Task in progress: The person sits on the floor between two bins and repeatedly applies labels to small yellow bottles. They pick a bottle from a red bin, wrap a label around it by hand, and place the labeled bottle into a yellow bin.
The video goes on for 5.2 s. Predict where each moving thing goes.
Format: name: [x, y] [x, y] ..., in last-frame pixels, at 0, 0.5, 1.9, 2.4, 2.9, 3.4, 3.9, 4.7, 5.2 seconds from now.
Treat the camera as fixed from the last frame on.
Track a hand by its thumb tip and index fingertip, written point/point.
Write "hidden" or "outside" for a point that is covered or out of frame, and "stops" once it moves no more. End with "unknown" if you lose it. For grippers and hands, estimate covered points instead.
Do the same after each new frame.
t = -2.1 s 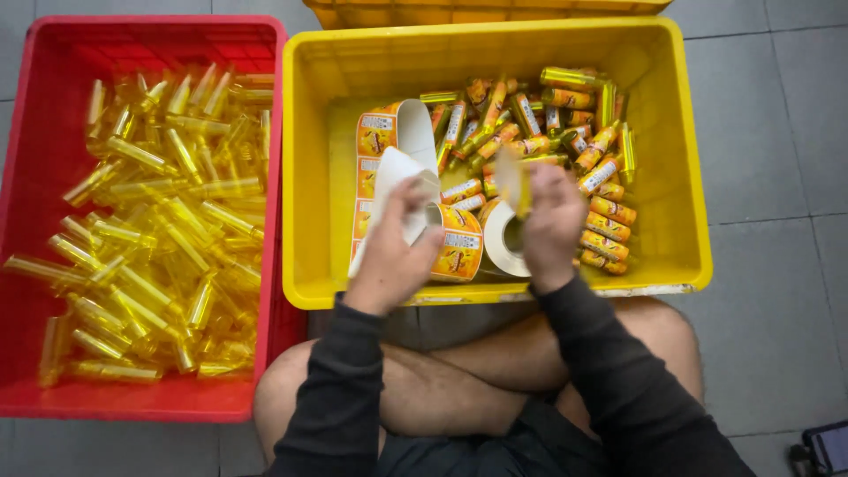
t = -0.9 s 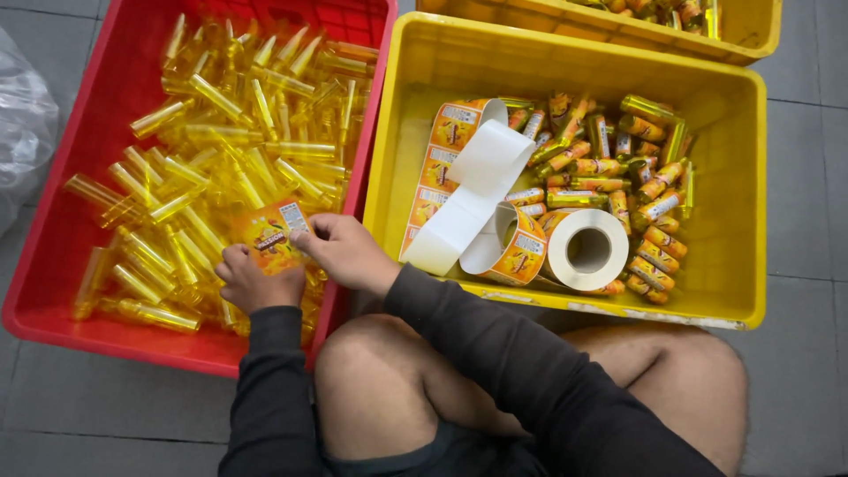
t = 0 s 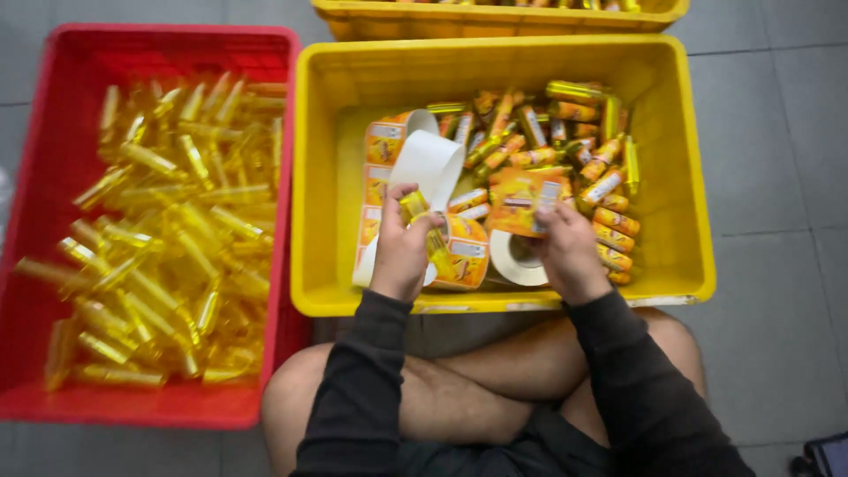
orange printed label: [523, 201] [527, 189] [503, 202] [517, 201] [502, 205] [494, 211] stops
small yellow bottle: [424, 228] [464, 209] [460, 206] [453, 190] [452, 187] [456, 195] [463, 195] stops
left hand: [427, 210]/[412, 184] [468, 227]/[457, 201] [483, 222]/[477, 199] [459, 212]/[442, 180] [453, 199]/[454, 174] [445, 199]/[446, 172] [454, 198]/[453, 171] [465, 204]/[455, 172] [469, 206]/[458, 173]
right hand: [539, 207]/[535, 202] [545, 190]/[533, 189] [509, 207]/[509, 192] [519, 203]/[518, 184] [508, 207]/[505, 190] [497, 212]/[498, 196] [491, 213]/[494, 199] stops

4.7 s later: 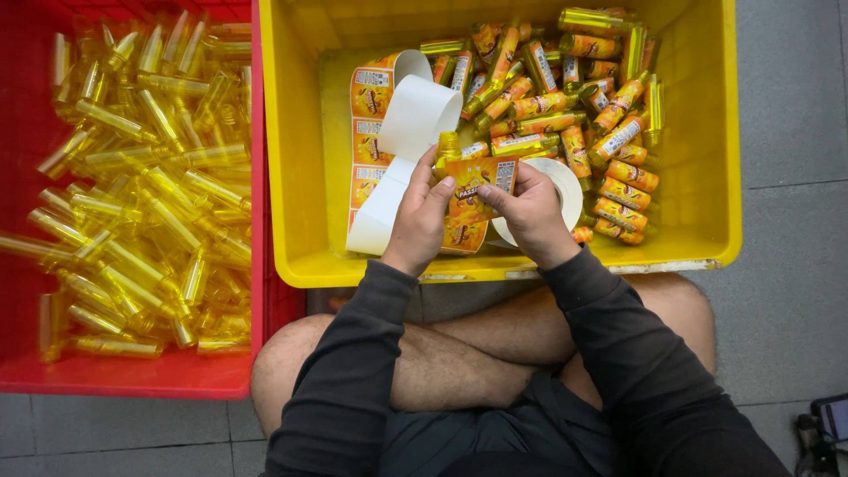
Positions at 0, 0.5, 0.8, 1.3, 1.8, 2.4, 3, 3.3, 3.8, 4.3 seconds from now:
left hand: [448, 181]/[438, 141] [453, 183]/[441, 142] [454, 185]/[441, 145] [464, 190]/[453, 144] [476, 214]/[451, 145] [467, 191]/[457, 144] [474, 199]/[463, 158] [465, 197]/[457, 159] [468, 216]/[445, 154] [458, 188]/[449, 150]
right hand: [479, 189]/[484, 172] [478, 189]/[483, 173] [478, 190]/[482, 174] [479, 189]/[483, 172] [483, 188]/[487, 175] [477, 190]/[482, 174] [498, 172]/[494, 177] stops

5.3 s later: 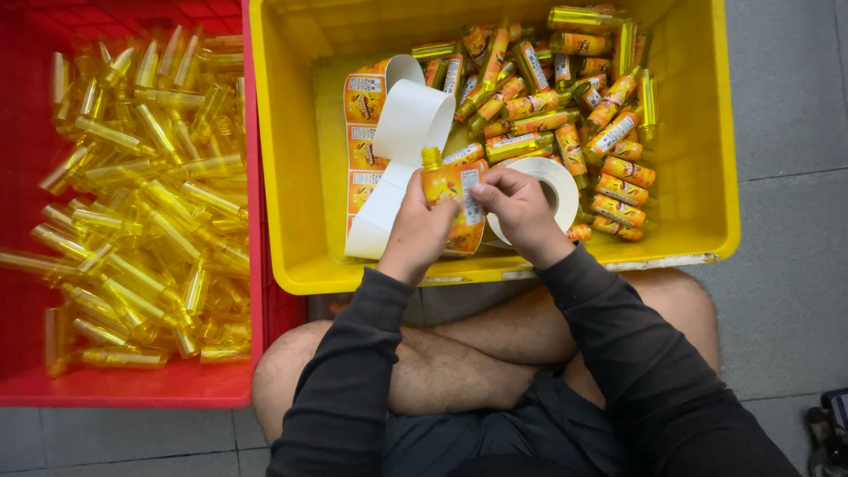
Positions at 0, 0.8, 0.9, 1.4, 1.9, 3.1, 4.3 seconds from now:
orange printed label: [454, 191] [438, 203] [443, 204] [437, 201] [439, 199] [439, 188] [431, 190]
left hand: [451, 209]/[443, 170] [441, 191]/[441, 176] [449, 202]/[447, 179] [445, 187]/[438, 170] [441, 214]/[439, 174] [447, 223]/[443, 173] [453, 220]/[441, 180]
right hand: [474, 187]/[474, 195] [472, 191]/[467, 194] [470, 194]/[466, 194] [463, 200]/[464, 205] [467, 199]/[467, 203] [464, 202]/[460, 202] [474, 189]/[469, 193]

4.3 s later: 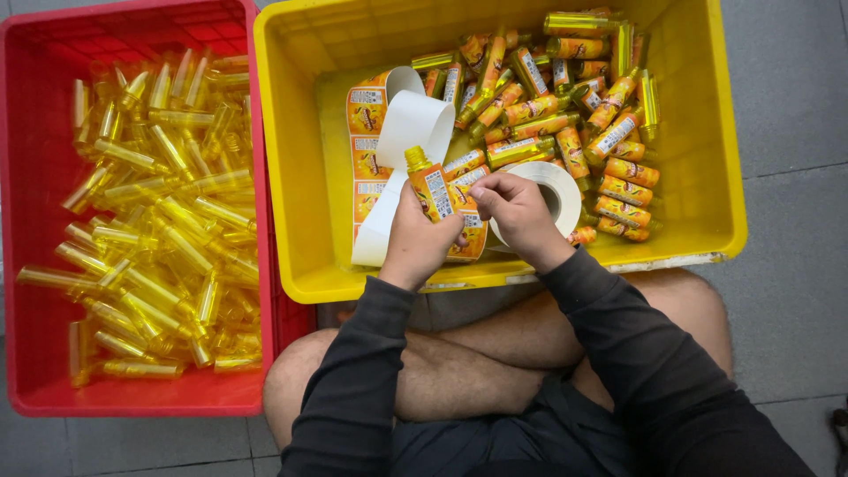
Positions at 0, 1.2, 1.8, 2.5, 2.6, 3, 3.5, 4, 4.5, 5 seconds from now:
orange printed label: [432, 193] [414, 190] [421, 190] [416, 196] [419, 199] [427, 191] [436, 204] [434, 209] [450, 219] [453, 221]
small yellow bottle: [429, 188] [413, 186] [420, 186] [414, 190] [419, 193] [425, 187] [433, 196] [433, 201] [450, 211] [454, 214]
left hand: [454, 223]/[442, 184] [443, 220]/[422, 175] [445, 223]/[425, 176] [436, 203]/[435, 189] [441, 185]/[442, 196] [457, 191]/[449, 195] [429, 182]/[449, 193] [424, 175]/[452, 209] [449, 200]/[466, 209] [456, 196]/[466, 230]
right hand: [475, 191]/[470, 196] [474, 190]/[470, 193] [474, 189]/[470, 193] [474, 188]/[470, 193] [474, 189]/[470, 193] [474, 190]/[469, 193] [473, 191]/[468, 197] [471, 194]/[469, 196] [475, 194]/[466, 192] [472, 212]/[459, 190]

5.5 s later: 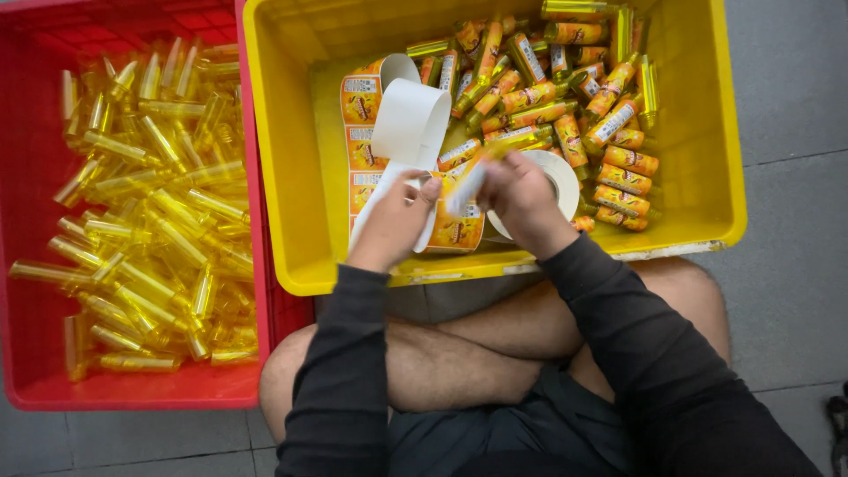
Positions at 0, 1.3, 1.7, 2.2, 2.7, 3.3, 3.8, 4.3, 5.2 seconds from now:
orange printed label: [468, 187] [447, 150] stops
small yellow bottle: [470, 183] [445, 152] stops
label roll with loose backing strip: [395, 147] [399, 154] [399, 158] [393, 127] [407, 167] [405, 152] [377, 147] [396, 180] [391, 194]
orange printed label: hidden hidden hidden hidden hidden hidden hidden [437, 186] [536, 131]
left hand: [427, 179]/[423, 185] [415, 210]/[417, 180] [402, 221]/[362, 201] [396, 192]/[361, 141] [374, 212]/[392, 210] [383, 181]/[435, 188] [358, 181]/[367, 159] [444, 222]/[439, 206] [400, 248]/[401, 230]
right hand: [488, 169]/[483, 158] [485, 168]/[489, 151] [495, 165]/[494, 154] [472, 175]/[489, 147] [566, 168]/[536, 108] [501, 198]/[523, 175] [467, 197]/[463, 166] [449, 207]/[450, 188] [571, 118]/[563, 128]

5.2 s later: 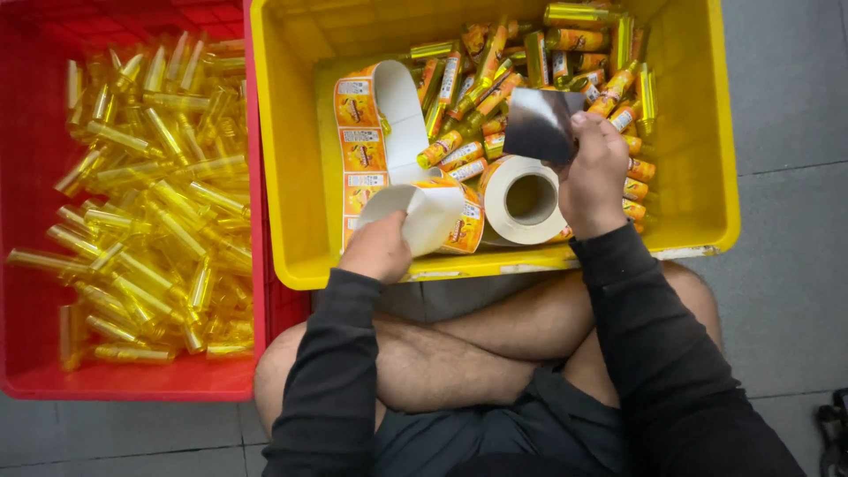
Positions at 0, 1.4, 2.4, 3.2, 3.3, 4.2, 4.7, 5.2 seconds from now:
label roll with loose backing strip: [395, 186] [396, 167] stops
orange printed label: [543, 126] [196, 274] [555, 187] [520, 189] [516, 188] [507, 195] stops
small yellow bottle: hidden hidden [437, 166] [465, 176] [467, 175] [473, 169] stops
left hand: [402, 240]/[404, 222] [170, 313]/[142, 301] [456, 195]/[457, 183] [455, 181]/[456, 152] [453, 183]/[457, 153] [461, 182]/[463, 155] [465, 184]/[467, 154] [466, 188]/[463, 159]
right hand: [579, 113]/[571, 123] [203, 258]/[209, 263] [556, 194]/[565, 163] [525, 182]/[529, 168] [522, 182]/[526, 169] [509, 191]/[514, 177] stops

